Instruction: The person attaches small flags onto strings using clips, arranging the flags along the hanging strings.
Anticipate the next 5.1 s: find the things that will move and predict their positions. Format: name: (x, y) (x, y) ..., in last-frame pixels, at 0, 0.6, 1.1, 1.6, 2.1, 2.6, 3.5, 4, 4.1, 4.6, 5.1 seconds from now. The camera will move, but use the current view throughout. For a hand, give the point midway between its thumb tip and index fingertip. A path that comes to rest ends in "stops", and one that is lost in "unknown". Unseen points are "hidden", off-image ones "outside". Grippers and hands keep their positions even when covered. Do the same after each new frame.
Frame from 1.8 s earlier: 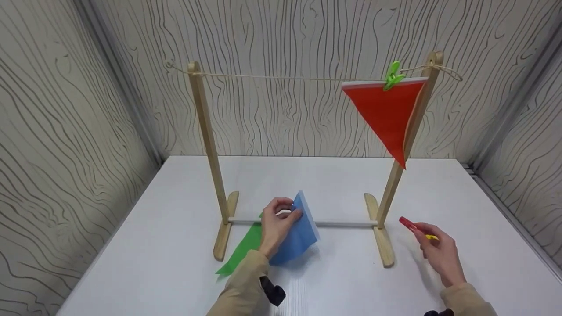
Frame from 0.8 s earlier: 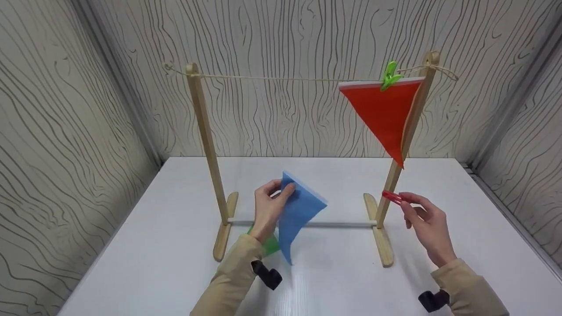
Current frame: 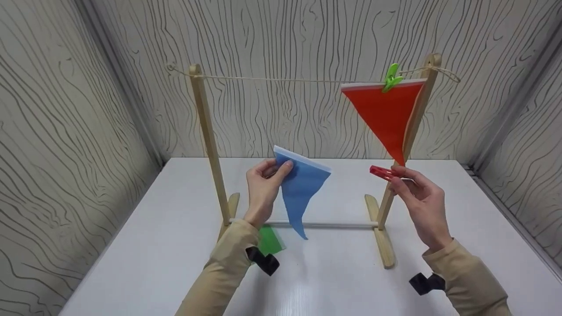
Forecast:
blue triangular flag: (300, 183) (304, 167) (306, 157) (305, 149) (302, 140) (306, 135) (308, 123) (309, 119) stops
red clothespin: (381, 173) (376, 154) (367, 134) (357, 117) (348, 101) (335, 85) (326, 69) (320, 73) stops
left hand: (296, 170) (295, 156) (294, 145) (291, 137) (290, 131) (292, 125) (292, 112) (294, 108) (294, 107) (294, 105) (294, 102)
right hand: (398, 183) (396, 163) (389, 139) (378, 119) (370, 103) (354, 86) (338, 65) (332, 68) stops

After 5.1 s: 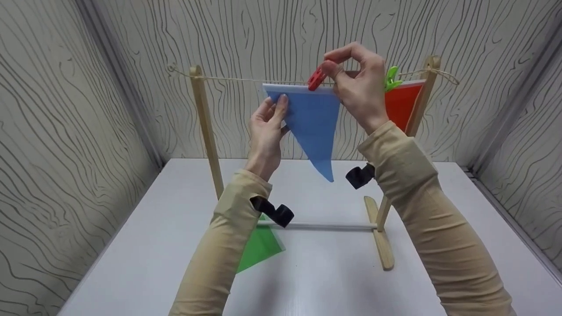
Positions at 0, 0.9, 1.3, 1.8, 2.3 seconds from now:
red clothespin: (318, 77) (310, 83) stops
right hand: (329, 70) (317, 77) (314, 78) (314, 79) (318, 82)

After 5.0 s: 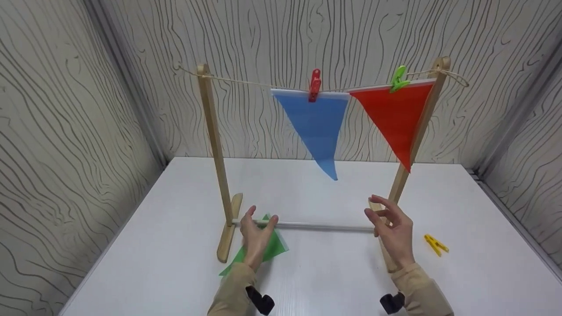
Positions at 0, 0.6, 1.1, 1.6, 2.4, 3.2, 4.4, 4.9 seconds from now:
green triangular flag: (270, 247) (270, 247) (270, 247) (270, 247) (267, 244) (271, 252) (265, 255) (264, 257)
yellow clothespin: (436, 244) (436, 244) (436, 244) (436, 244) (421, 240) (415, 236) stops
left hand: (273, 219) (271, 229) (271, 232) (272, 237) (274, 243) (277, 244) (273, 238) (278, 236)
right hand: (376, 212) (414, 227) (428, 234) (431, 242) (422, 247) (425, 245) (429, 249) (429, 249)

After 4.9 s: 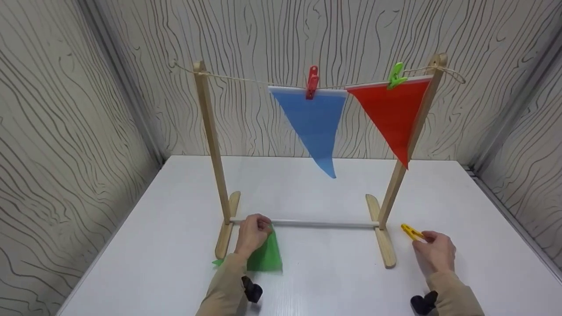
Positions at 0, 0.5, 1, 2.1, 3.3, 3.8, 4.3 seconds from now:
green triangular flag: (263, 255) (263, 246) (267, 241) (268, 224) (271, 203) (270, 201) (272, 196)
yellow clothespin: (412, 233) (411, 231) (412, 230) (403, 222) (387, 215) (383, 209) (372, 204)
left hand: (276, 233) (275, 224) (273, 223) (269, 213) (264, 199) (264, 198) (263, 194)
right hand: (425, 245) (424, 243) (424, 240) (418, 226) (402, 218) (399, 215) (389, 208)

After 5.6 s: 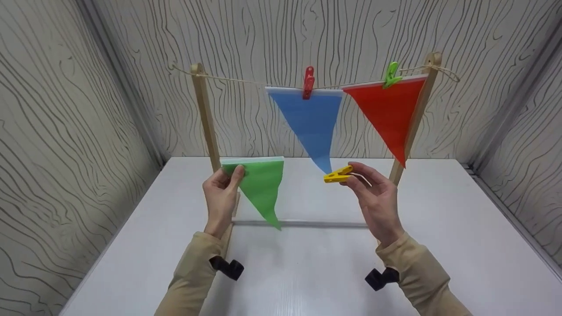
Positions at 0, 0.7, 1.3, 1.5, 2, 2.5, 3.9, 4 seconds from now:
green triangular flag: (261, 183) (255, 163) (250, 156) (248, 151) (244, 146) (242, 133) (238, 120) (238, 120)
yellow clothespin: (338, 176) (318, 148) (302, 131) (297, 126) (282, 118) (266, 102) (245, 71) (244, 72)
left hand: (250, 175) (242, 159) (236, 148) (233, 144) (229, 133) (226, 123) (218, 105) (218, 104)
right hand: (354, 179) (334, 153) (319, 134) (313, 130) (297, 120) (281, 105) (257, 70) (256, 71)

